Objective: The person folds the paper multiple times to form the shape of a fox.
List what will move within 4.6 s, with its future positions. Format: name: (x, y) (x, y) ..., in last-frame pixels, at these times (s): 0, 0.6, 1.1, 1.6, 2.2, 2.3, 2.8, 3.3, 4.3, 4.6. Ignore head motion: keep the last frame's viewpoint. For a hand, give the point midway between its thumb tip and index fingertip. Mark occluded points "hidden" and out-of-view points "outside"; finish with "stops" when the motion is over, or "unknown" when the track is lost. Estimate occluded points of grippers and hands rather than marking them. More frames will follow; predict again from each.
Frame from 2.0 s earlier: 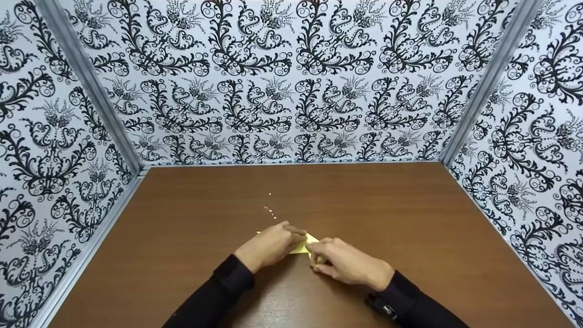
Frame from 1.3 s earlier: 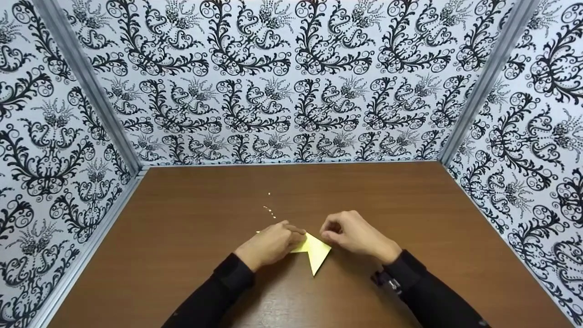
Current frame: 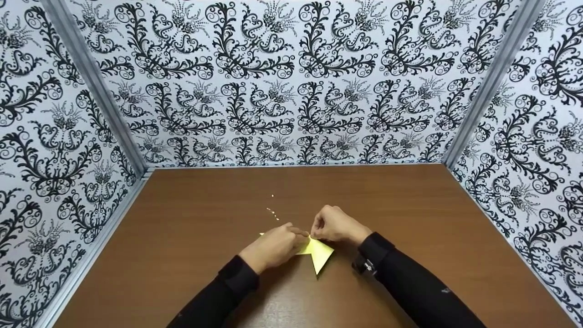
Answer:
left hand: (307, 247) (307, 247) (305, 248) (305, 248) (303, 246) (304, 247) (302, 252) (304, 250) (273, 242) (273, 241)
right hand: (316, 238) (318, 240) (326, 245) (334, 251) (338, 252) (338, 252) (324, 244) (318, 247) stops

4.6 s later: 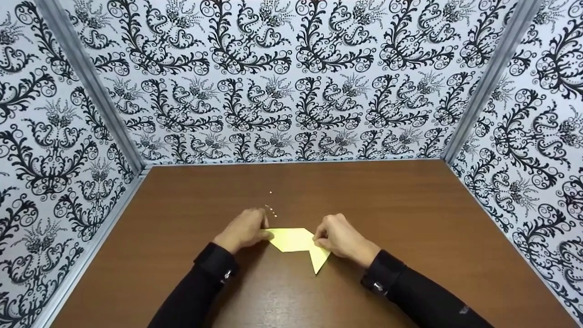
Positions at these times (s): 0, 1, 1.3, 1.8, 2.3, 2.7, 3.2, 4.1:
left hand: (271, 237) (284, 243) (287, 247) (296, 256) (302, 260) (304, 263) stops

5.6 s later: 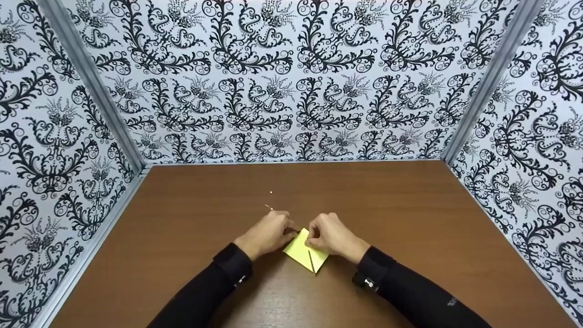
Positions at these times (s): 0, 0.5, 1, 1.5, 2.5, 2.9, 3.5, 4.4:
left hand: (298, 237) (300, 239) (299, 241) (296, 244) (292, 250) (287, 255) (283, 260) (302, 264)

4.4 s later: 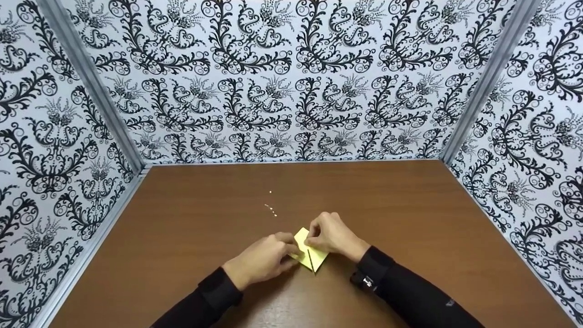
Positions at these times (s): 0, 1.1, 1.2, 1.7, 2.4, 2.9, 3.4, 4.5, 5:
yellow origami paper: (309, 250) (310, 248) (310, 248) (310, 249) (310, 247) (309, 247) (311, 239) (306, 204) (301, 204)
left hand: (302, 263) (309, 274) (308, 274) (309, 274) (308, 275) (309, 273) (305, 256) (285, 232) (282, 228)
right hand: (310, 245) (312, 233) (311, 231) (304, 232) (303, 231) (305, 230) (309, 221) (313, 189) (310, 203)

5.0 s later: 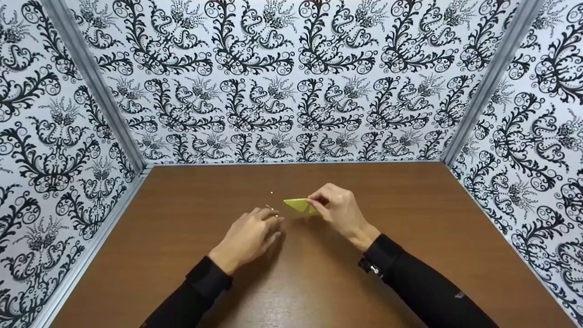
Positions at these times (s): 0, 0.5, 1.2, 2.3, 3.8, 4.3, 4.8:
yellow origami paper: (302, 205) (305, 217) (307, 232) stops
left hand: (283, 228) (280, 227) (283, 231) (301, 243) (303, 255) stops
right hand: (312, 203) (311, 228) (313, 253) (318, 239) (316, 249) (327, 236) (332, 229)

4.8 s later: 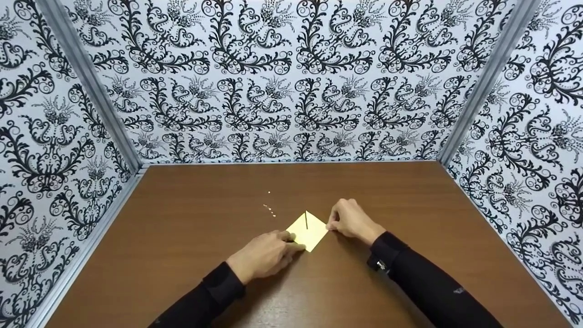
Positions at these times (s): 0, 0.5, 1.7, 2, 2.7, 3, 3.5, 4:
left hand: (299, 254) (298, 255) (300, 249) (305, 247) (299, 243) (287, 235) (281, 231) (275, 223)
right hand: (330, 229) (332, 228) (315, 245) stops

